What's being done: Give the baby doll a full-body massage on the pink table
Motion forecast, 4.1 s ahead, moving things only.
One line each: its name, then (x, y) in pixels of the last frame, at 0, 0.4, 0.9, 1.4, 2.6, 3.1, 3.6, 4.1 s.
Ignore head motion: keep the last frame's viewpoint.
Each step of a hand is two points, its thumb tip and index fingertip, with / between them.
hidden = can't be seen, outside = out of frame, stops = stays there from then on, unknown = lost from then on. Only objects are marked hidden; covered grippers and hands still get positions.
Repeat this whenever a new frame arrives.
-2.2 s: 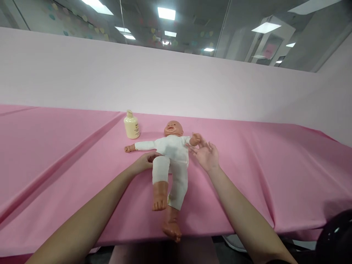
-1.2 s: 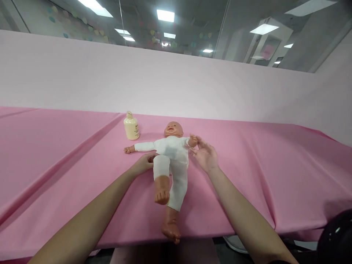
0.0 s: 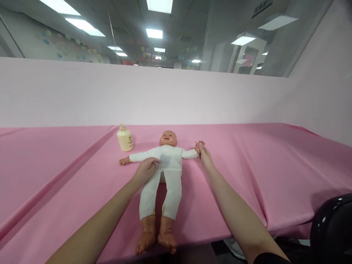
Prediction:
left hand: (154, 163)/(161, 163) (199, 146)/(198, 142) (196, 148)/(196, 149) (192, 146)/(195, 145) (193, 147)/(195, 152) (192, 145)/(193, 151) (192, 146)/(192, 151) (193, 148)/(195, 150)
right hand: (200, 144)/(196, 143) (192, 149)/(192, 142) (191, 152)/(191, 154) (190, 153)/(190, 151) (195, 150)/(193, 153) (193, 150)/(192, 154) (194, 149)/(192, 151) (198, 148)/(197, 152)

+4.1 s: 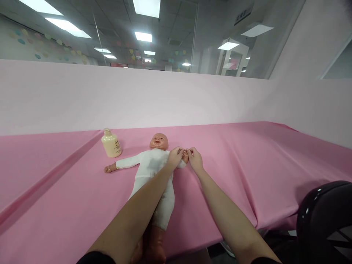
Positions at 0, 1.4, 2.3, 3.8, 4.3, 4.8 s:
baby doll in white bodysuit: (153, 173) (155, 171) (154, 169) (154, 170) (146, 171) (145, 168)
left hand: (183, 150)/(185, 152) (114, 161)/(112, 156) (109, 159)/(113, 165) (105, 161)/(111, 159) (126, 168)/(133, 166) (154, 213)/(152, 177)
right hand: (188, 150)/(188, 154) (184, 155)/(189, 146) (106, 172)/(111, 166) (102, 188)/(104, 176) outside/(118, 255) (146, 190)/(142, 198)

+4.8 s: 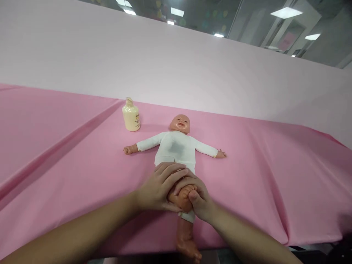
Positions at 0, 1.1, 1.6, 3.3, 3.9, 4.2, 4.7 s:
left hand: (186, 213)/(188, 172) (186, 212)/(191, 186) (179, 212)/(190, 192) (178, 216)/(197, 214) (177, 258)/(199, 237) (184, 244)/(194, 238) (184, 198)/(182, 184)
right hand: (189, 191)/(176, 195) (175, 201)/(165, 188) (183, 191)/(168, 192) (175, 180)/(170, 181) (179, 171)/(174, 175) (178, 172)/(173, 176) (183, 216)/(172, 175)

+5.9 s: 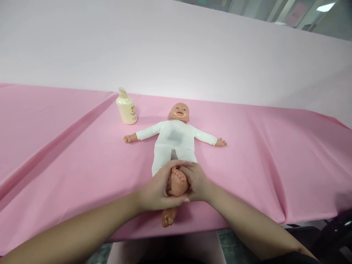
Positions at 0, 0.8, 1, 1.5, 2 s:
left hand: (187, 203)/(187, 163) (178, 181)/(189, 179) (181, 184)/(191, 178) (176, 176)/(187, 175) (166, 154)/(172, 154)
right hand: (168, 193)/(175, 180) (173, 194)/(166, 182) (175, 196)/(166, 185) (178, 198)/(178, 203) (171, 196)/(182, 209)

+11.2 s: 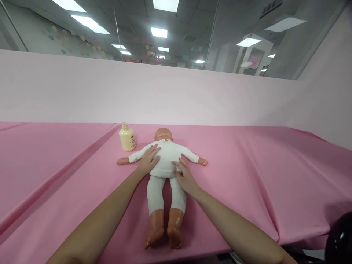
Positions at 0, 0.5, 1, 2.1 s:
left hand: (159, 156)/(161, 148) (157, 156)/(161, 151) (159, 158)/(161, 150) (115, 126)/(124, 121)
right hand: (177, 172)/(173, 163) (177, 171)/(173, 163) (176, 171)/(172, 162) (180, 165)/(175, 163)

